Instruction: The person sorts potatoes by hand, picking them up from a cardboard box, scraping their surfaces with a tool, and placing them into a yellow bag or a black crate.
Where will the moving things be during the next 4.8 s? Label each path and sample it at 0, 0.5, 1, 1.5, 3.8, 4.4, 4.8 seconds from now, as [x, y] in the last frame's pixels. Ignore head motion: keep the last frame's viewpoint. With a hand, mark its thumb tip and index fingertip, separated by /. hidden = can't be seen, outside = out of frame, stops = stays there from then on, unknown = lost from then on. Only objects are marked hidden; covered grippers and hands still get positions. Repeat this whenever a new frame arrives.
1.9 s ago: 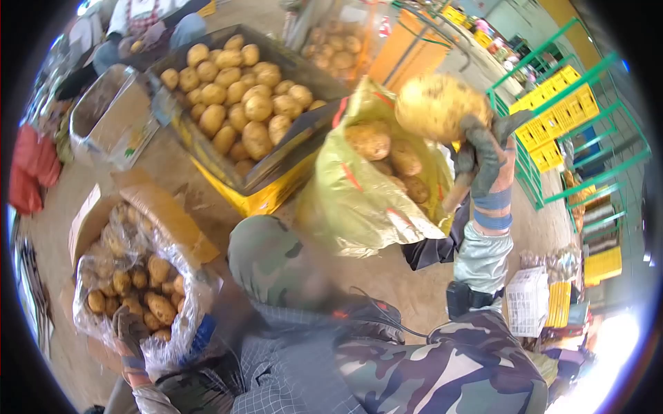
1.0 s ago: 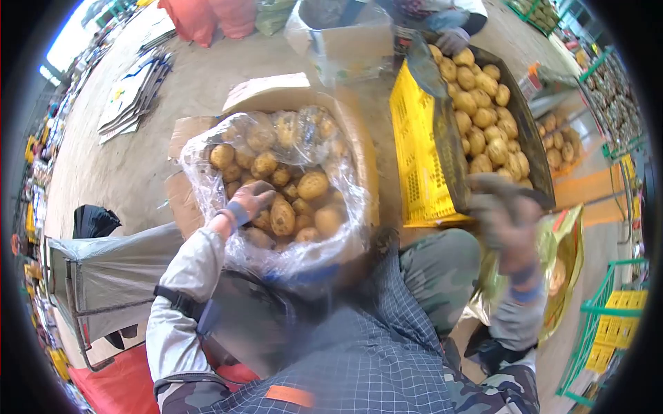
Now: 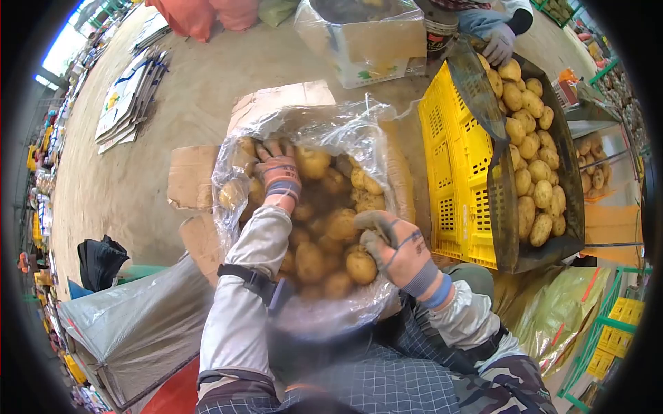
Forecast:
knife with wooden handle: [385, 234] [395, 220] [362, 254] [354, 239] [517, 315] [549, 377] [573, 377]
large rough-skinned potato: [276, 151] [278, 190] [308, 268] [316, 273] [266, 265] [556, 288] [576, 319]
yellow woven bag: [554, 310] [554, 310] [554, 310] [554, 310] [554, 310] [550, 317] [565, 329]
left hand: [294, 171]/[282, 139] [246, 169]/[273, 166] [316, 302]/[300, 240] [302, 291]/[309, 250] [274, 256]/[305, 234] [587, 346]/[599, 314] [566, 364]/[575, 352]
right hand: [371, 233]/[364, 217] [380, 235]/[372, 210] [338, 251]/[331, 237] [351, 246]/[348, 223] [516, 318]/[507, 297] [557, 366]/[557, 359] [582, 367]/[584, 363]

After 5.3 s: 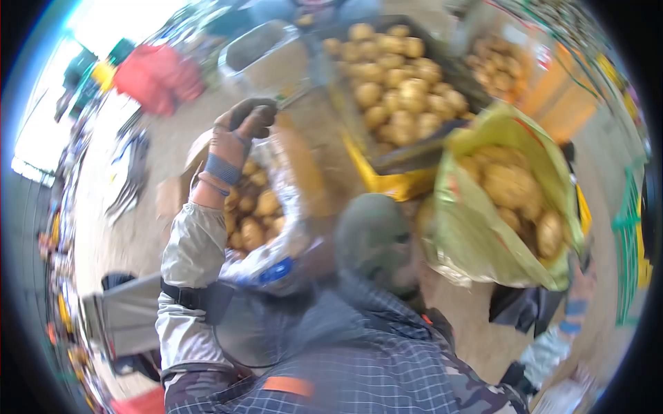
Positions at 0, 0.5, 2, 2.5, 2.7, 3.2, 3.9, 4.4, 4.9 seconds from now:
knife with wooden handle: [580, 267] [273, 151] [238, 194] [233, 188] [247, 169] [572, 172] [577, 164] [375, 114] [233, 191]
large round potato: hidden [233, 199] [218, 224] [218, 218] [216, 217] [303, 138] [548, 173] hidden hidden
yellow woven bag: [502, 202] [502, 202] [502, 202] [502, 202] [502, 202] [505, 205] [503, 199] [451, 192] [451, 192]
left hand: [264, 115]/[274, 112] [236, 196]/[233, 191] [193, 226]/[203, 207] [184, 209]/[212, 199] [188, 212]/[214, 200] [276, 115]/[330, 118] [488, 141]/[499, 127] [209, 214]/[210, 208] [220, 235]/[211, 219]
right hand: [573, 265]/[582, 254] [258, 137]/[259, 138] [243, 197]/[240, 191] [211, 186]/[214, 190] [225, 178]/[229, 174] [565, 173]/[578, 159] [570, 169]/[576, 158] [358, 122]/[347, 108] [237, 200]/[238, 186]

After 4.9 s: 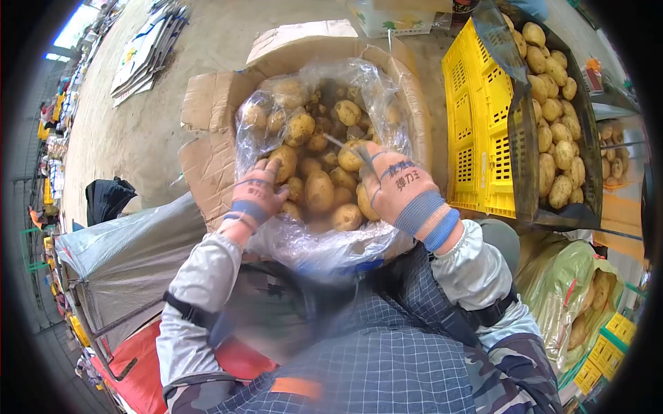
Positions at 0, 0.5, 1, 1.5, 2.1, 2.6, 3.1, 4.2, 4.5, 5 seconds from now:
knife with wooden handle: [357, 155] [377, 138] [371, 176] [338, 178] [342, 167] [346, 167] [342, 151] [564, 162] [564, 179] [404, 143]
oval yellow potato: [265, 174] [318, 171] [304, 168] [291, 177] [298, 167] [300, 165] [291, 165] [550, 119] [562, 192] hidden
large blemished potato: hidden hidden hidden hidden hidden hidden hidden hidden [316, 201] [316, 185]
left hand: [284, 190]/[274, 160] [311, 182]/[313, 148] [320, 218]/[293, 150] [312, 194]/[287, 151] [319, 181]/[295, 144] [320, 178]/[293, 142] [253, 166]/[288, 139] [269, 160]/[290, 141] [234, 149]/[252, 136] [337, 194]/[311, 172]
right hand: [365, 177]/[368, 149] [373, 147]/[373, 129] [347, 170]/[337, 156] [357, 185]/[339, 148] [357, 175]/[348, 154] [363, 174]/[354, 162] [354, 163]/[349, 145] [540, 148]/[542, 124] [558, 179]/[562, 170] [397, 155]/[396, 138]

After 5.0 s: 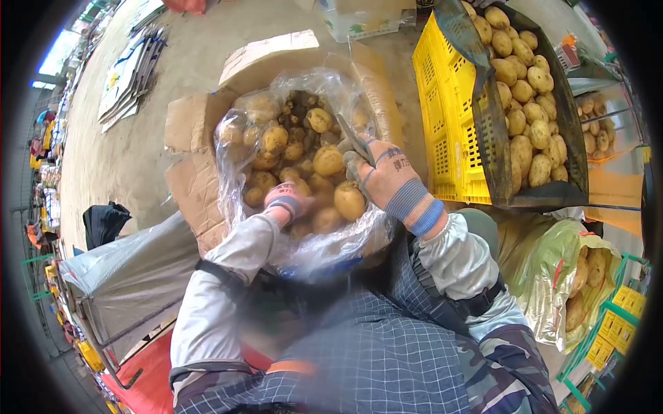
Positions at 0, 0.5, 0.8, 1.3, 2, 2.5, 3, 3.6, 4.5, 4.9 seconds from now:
knife with wooden handle: [358, 145] [333, 161] [326, 162] [323, 171] [332, 146] [324, 151] [313, 158] [312, 158] [372, 190] [404, 209]
large blemished potato: [293, 193] [290, 178] [277, 179] [264, 174] [259, 174] [257, 179] [247, 176] [236, 177] [272, 182] [359, 136]
left hand: [313, 199]/[288, 181] [280, 195]/[282, 154] [275, 198]/[267, 153] [254, 193]/[253, 145] [266, 197]/[252, 156] [269, 198]/[251, 156] [263, 190]/[242, 156] [244, 192]/[238, 153] [236, 185]/[249, 151] [209, 217]/[245, 179]
right hand: [351, 158]/[352, 141] [340, 173]/[333, 155] [336, 173]/[334, 155] [300, 159]/[295, 161] [325, 157]/[315, 134] [333, 156]/[320, 137] [319, 159]/[307, 140] [316, 157]/[309, 141] [301, 175]/[299, 156] [381, 139]/[361, 132]

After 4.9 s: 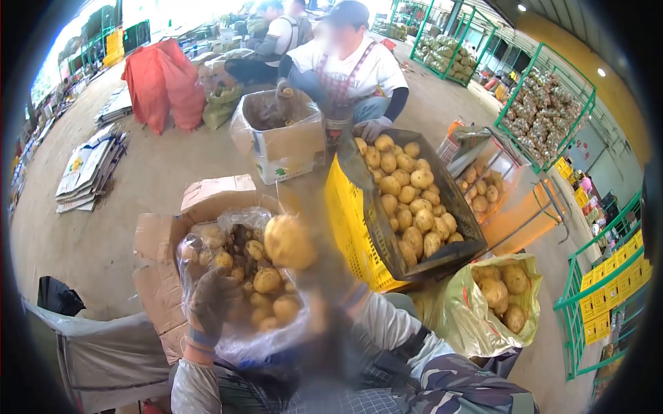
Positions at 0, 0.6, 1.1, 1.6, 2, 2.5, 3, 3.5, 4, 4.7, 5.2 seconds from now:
knife with wooden handle: [323, 285] [543, 311] [528, 288] [293, 283] hidden hidden hidden hidden [269, 257] [272, 264] [274, 251]
large blemished potato: [290, 242] [541, 289] [523, 292] [501, 295] hidden hidden hidden hidden hidden hidden hidden
large oblong potato: hidden hidden hidden hidden hidden [251, 264] [235, 272] [232, 261] [223, 261] [227, 269] [224, 268]
left hand: [202, 289]/[221, 273] [234, 305]/[244, 303] [236, 310]/[243, 311] [253, 333]/[245, 319] [277, 288]/[256, 270] [250, 272]/[252, 262] [238, 283]/[229, 263] [229, 270]/[235, 253] [229, 277]/[226, 252] [210, 277]/[233, 262] [203, 271]/[232, 262]
right hand: [302, 243]/[290, 245] [537, 291]/[541, 284] [521, 288]/[525, 281] [296, 291]/[294, 280] [280, 267]/[280, 259] [275, 254]/[279, 246] [247, 276]/[253, 264] [253, 262]/[251, 259] [261, 268]/[259, 253] [268, 268]/[268, 258] [259, 258]/[254, 250]

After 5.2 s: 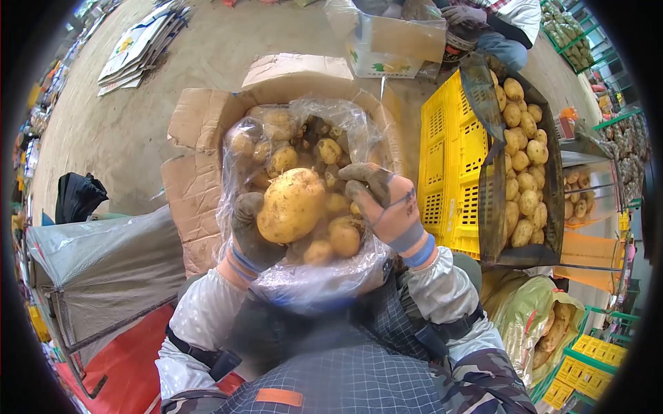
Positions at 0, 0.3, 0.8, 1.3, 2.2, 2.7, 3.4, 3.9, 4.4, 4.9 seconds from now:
knife with wooden handle: [377, 188] [374, 197] [376, 183] [337, 223] [377, 228] [534, 258] [538, 247] [440, 211] [358, 220] [404, 189]
large oblong potato: [292, 205] [300, 211] [308, 205] [317, 204] [333, 219] [544, 220] [540, 220] [516, 207] stops
smooth yellow potato: hidden hidden hidden hidden hidden [351, 244] [347, 238] [345, 248] [312, 221] [317, 205]
left hand: [254, 195]/[304, 183] [264, 201]/[312, 193] [276, 182]/[314, 189] [304, 195]/[315, 185] [312, 227]/[320, 222] [305, 245]/[301, 224] [364, 241]/[349, 215] [320, 261]/[330, 200] [312, 256]/[301, 188] [276, 208]/[314, 180]
right hand: [350, 191]/[346, 177] [343, 197]/[343, 185] [349, 184]/[343, 173] [330, 242]/[336, 219] [366, 209]/[345, 205] [559, 228]/[547, 221] [549, 223]/[550, 223] [425, 207]/[421, 193] [348, 231]/[355, 214] [373, 203]/[373, 175]

